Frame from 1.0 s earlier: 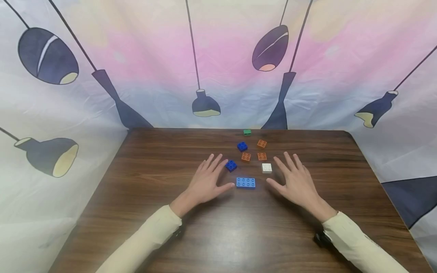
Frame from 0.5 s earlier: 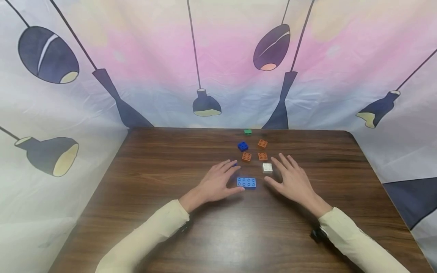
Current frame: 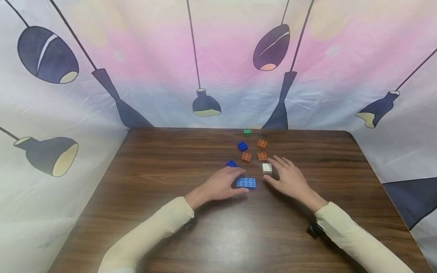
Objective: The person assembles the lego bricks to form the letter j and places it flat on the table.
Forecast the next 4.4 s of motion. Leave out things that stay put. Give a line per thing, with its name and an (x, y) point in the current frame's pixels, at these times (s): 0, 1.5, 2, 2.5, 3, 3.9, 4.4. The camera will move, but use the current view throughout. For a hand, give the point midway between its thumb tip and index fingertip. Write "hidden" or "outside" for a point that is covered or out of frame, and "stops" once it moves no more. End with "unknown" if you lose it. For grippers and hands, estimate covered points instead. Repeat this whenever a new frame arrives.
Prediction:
white square lego brick: (267, 168) (267, 167) (267, 168) (263, 168) (260, 173) stops
right hand: (262, 168) (260, 168) (261, 168) (257, 169) (255, 174) stops

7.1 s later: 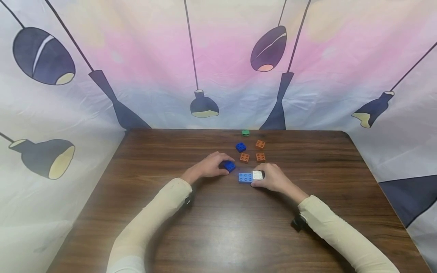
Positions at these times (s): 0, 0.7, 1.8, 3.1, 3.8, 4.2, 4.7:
dark blue square lego brick: (229, 166) (231, 167) (239, 174) stops
left hand: (226, 167) (227, 168) (236, 177) (236, 177) (236, 177) (241, 177) (246, 177)
right hand: (247, 180) (247, 180) (247, 179) (247, 179) (247, 179) (246, 179) (257, 173)

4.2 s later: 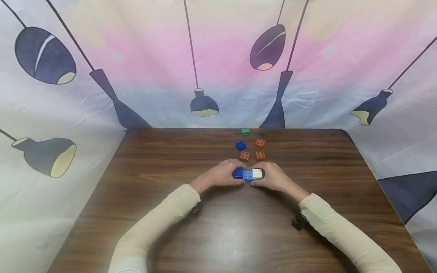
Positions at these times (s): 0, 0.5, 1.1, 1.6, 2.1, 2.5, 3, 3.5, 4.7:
orange square lego brick: (260, 155) (260, 155) (260, 155) (260, 155) (260, 155) (260, 155) (260, 154) (262, 154) (258, 168)
right hand: (246, 177) (257, 171) (260, 155) (254, 154) (254, 155) (254, 156) (254, 155) (255, 155) (251, 169)

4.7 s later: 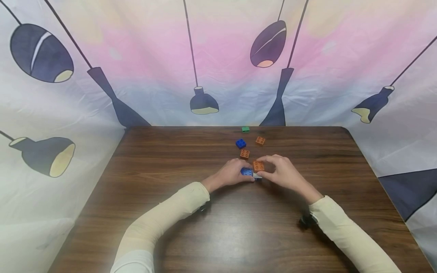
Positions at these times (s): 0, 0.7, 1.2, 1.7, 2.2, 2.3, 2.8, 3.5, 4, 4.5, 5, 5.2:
right hand: (252, 168) (252, 170) (252, 170) (251, 171) (252, 171) (252, 171) (251, 170) (257, 154) (258, 144) (256, 140) stops

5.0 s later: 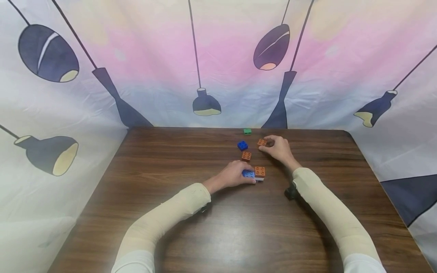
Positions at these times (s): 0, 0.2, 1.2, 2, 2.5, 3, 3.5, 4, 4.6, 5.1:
orange square lego brick: (262, 143) (262, 142) (267, 144) (264, 149) (262, 155) (261, 162) (261, 166) stops
right hand: (257, 143) (257, 143) (262, 144) (258, 149) (256, 156) (255, 163) (255, 167) (255, 168) stops

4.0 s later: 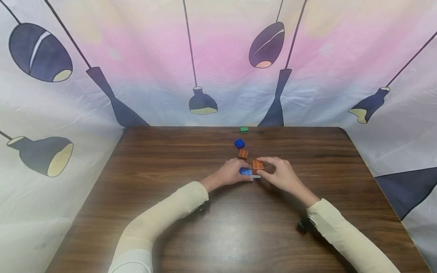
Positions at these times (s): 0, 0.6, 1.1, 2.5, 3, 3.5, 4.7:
right hand: (252, 166) (252, 167) (252, 168) (252, 163) (254, 152) (250, 149) (239, 154)

